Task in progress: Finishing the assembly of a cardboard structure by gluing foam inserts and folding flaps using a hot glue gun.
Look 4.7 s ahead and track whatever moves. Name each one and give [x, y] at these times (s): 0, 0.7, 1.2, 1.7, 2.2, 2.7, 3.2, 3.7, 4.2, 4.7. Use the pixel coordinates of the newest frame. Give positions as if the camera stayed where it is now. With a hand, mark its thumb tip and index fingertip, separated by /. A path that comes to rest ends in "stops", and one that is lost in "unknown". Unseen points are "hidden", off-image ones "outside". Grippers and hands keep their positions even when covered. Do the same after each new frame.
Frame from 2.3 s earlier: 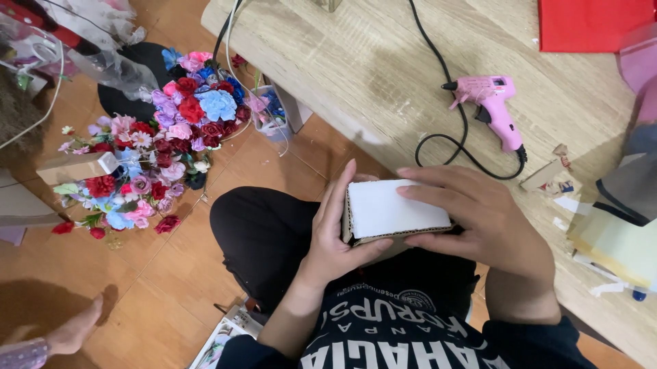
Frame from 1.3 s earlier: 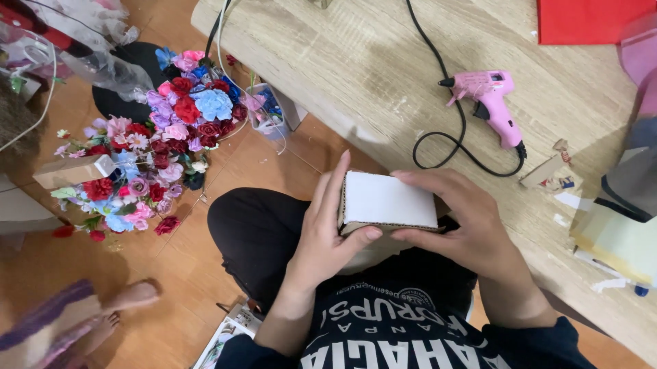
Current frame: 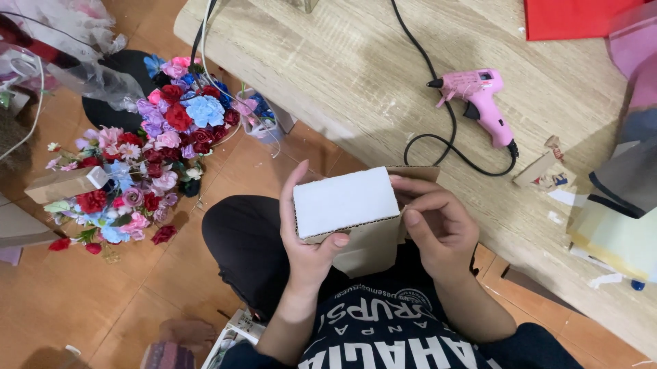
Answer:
cardboard box with white foam end: [351, 217] [351, 215] [360, 225] [355, 221] [341, 220] [322, 215] [329, 212] [299, 194] [292, 195] [282, 203]
left hand: [356, 243]/[301, 166] [358, 248]/[301, 176] [372, 265]/[311, 188] [359, 246]/[305, 182] [306, 234]/[270, 168] [242, 197]/[247, 157] [258, 197]/[251, 166] [178, 208]/[200, 175] [159, 216]/[184, 186] [156, 240]/[172, 202]
right hand: [408, 210]/[406, 212] [404, 226]/[415, 216] [410, 241]/[415, 233] [396, 233]/[399, 220] [435, 209]/[456, 211] [396, 222]/[387, 223] [347, 238]/[363, 181] [478, 215]/[476, 214] [396, 227]/[394, 212] [384, 238]/[386, 220]

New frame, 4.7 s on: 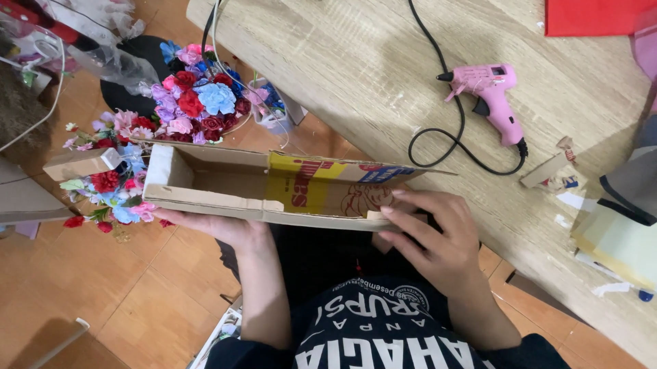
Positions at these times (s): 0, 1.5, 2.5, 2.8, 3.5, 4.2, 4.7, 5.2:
cardboard box with white foam end: [282, 188] [285, 187] [292, 199] [330, 207] [351, 203] [344, 207] [342, 212] [329, 198]
pink hot glue gun: [491, 91] [491, 91] [491, 91] [491, 91] [491, 91] [491, 79] [606, 173] [427, 183]
left hand: [157, 218]/[175, 182] [205, 191]/[143, 210] [205, 147]/[218, 139] [310, 160]/[278, 121] [359, 235]/[311, 161] [315, 175]/[302, 138] [297, 168]/[306, 151] [307, 171]/[292, 136]
right hand: [382, 227]/[384, 208] [390, 219]/[398, 188] [457, 201]/[426, 228] [341, 200]/[356, 156] [361, 222]/[379, 193] [483, 106]/[511, 96] [551, 213]/[551, 173] [403, 219]/[400, 192]

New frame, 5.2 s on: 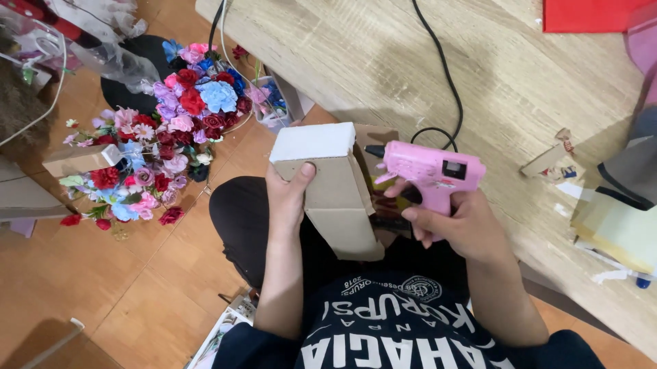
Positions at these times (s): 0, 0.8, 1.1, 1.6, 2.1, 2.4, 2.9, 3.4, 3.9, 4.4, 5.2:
cardboard box with white foam end: [334, 190] [342, 185] [343, 183] [343, 184] [342, 185] [340, 183] [339, 182] [339, 181] [337, 179] [335, 176] [335, 170]
pink hot glue gun: [431, 172] [430, 171] [431, 171] [433, 178] [436, 183] [444, 184] [441, 188] [435, 190] [438, 187] [433, 190] [431, 189]
left hand: [314, 161]/[296, 129] [330, 192]/[297, 143] [332, 193]/[297, 143] [328, 197]/[301, 140] [325, 198]/[302, 141] [324, 196]/[299, 141] [324, 195]/[297, 140] [323, 190]/[296, 139] [320, 186]/[293, 135] [314, 183]/[289, 129] [304, 166]/[275, 135]
right hand: [407, 208]/[404, 182] [395, 188]/[408, 174] [399, 187]/[412, 175] [398, 199]/[413, 180] [393, 203]/[411, 184] [398, 208]/[418, 192] [397, 215]/[420, 200] [399, 210]/[412, 198] [387, 209]/[407, 198] [406, 215]/[406, 182] [386, 213]/[407, 199]

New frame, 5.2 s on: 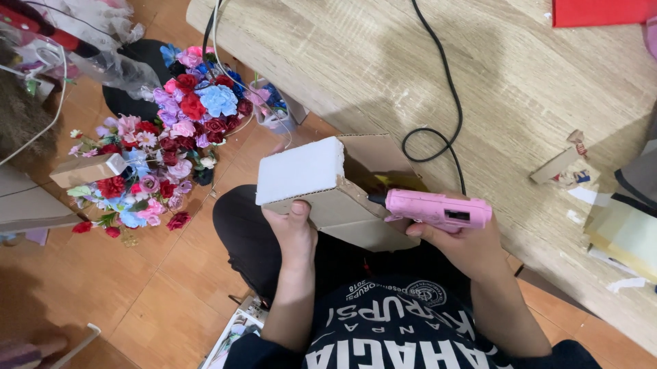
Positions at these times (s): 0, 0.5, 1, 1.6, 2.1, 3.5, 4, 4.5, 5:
cardboard box with white foam end: [334, 195] [332, 193] [330, 191] [325, 186] [290, 177] [289, 178] [286, 178] [282, 175] [280, 175]
pink hot glue gun: [434, 210] [431, 215] [436, 214] [433, 219] [473, 218] [436, 216] [441, 219] [444, 217] [450, 219]
left hand: [300, 196]/[271, 159] [291, 187]/[265, 162] [270, 177]/[263, 162] [250, 184]/[251, 172] [172, 180]/[198, 166] [166, 177]/[193, 160] [164, 177]/[190, 161] [161, 183]/[182, 164] [157, 180]/[179, 161]
right hand: [388, 234]/[409, 219] [397, 238]/[417, 222] [400, 235]/[423, 221] [401, 240]/[427, 227] [443, 249]/[446, 221] [416, 241]/[431, 217] [417, 242]/[435, 224] [423, 239]/[445, 223] [422, 241]/[448, 231]

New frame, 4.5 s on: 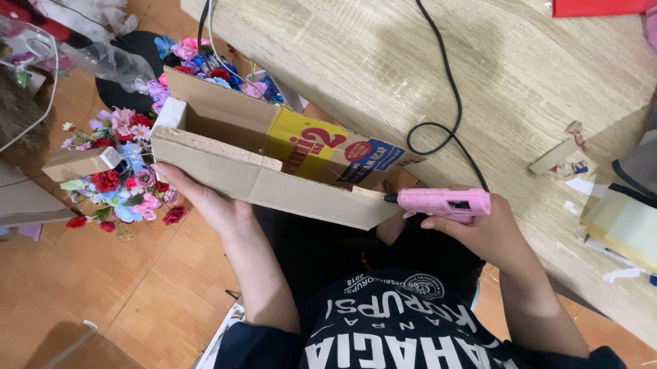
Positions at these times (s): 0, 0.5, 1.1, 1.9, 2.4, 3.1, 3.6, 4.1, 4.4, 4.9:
cardboard box with white foam end: [279, 161] [277, 160] [273, 159] [271, 161] [338, 186] [324, 186] [325, 184] [327, 185] [335, 186] [346, 203]
pink hot glue gun: [442, 203] [448, 204] [449, 199] [593, 76] [541, 64] [519, 69] stops
left hand: [155, 166]/[177, 149] [151, 163]/[174, 145] [149, 164]/[169, 146] [167, 182]/[184, 150] [235, 152]/[262, 132] [295, 172]/[277, 150] [329, 185]/[270, 144] [335, 199]/[271, 153] [355, 206]/[285, 163] [375, 231]/[305, 185]
right hand: [421, 225]/[443, 210] [420, 227]/[446, 217] [429, 223]/[446, 202] [552, 120]/[632, 65] [512, 99]/[562, 71] [391, 187]/[383, 139] [362, 215]/[374, 157] [364, 203]/[379, 158] [369, 199]/[390, 155] [370, 222]/[396, 157]

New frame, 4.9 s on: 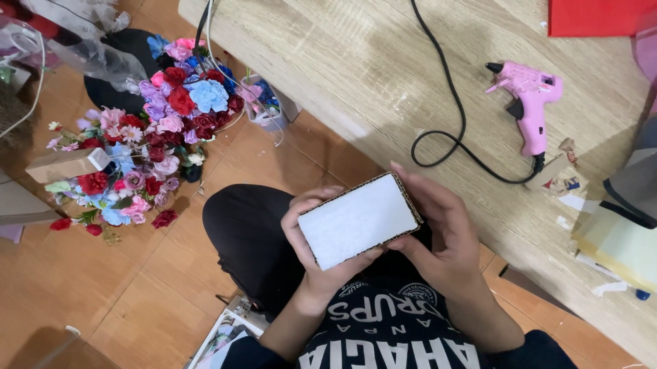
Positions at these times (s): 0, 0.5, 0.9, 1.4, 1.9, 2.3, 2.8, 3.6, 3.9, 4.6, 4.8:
cardboard box with white foam end: [359, 220] [362, 221] [356, 219] [310, 221] [284, 256] [316, 232] [343, 229] [345, 220] stops
left hand: [388, 249]/[318, 201] [394, 245]/[320, 201] [388, 242]/[317, 200] [328, 221]/[270, 198] [254, 221]/[231, 209] [268, 182]/[261, 179] [320, 194]/[267, 174] [323, 177]/[283, 139] [314, 177]/[284, 138] [328, 166]/[284, 131] [325, 167]/[284, 134]
right hand: [385, 241]/[411, 176] [390, 240]/[401, 172] [385, 236]/[399, 171] [334, 209]/[325, 164] [271, 250]/[250, 184] [321, 200]/[298, 176] [343, 196]/[338, 166] [345, 184]/[356, 138] [339, 183]/[351, 134] [333, 206]/[346, 149] [330, 208]/[347, 148]

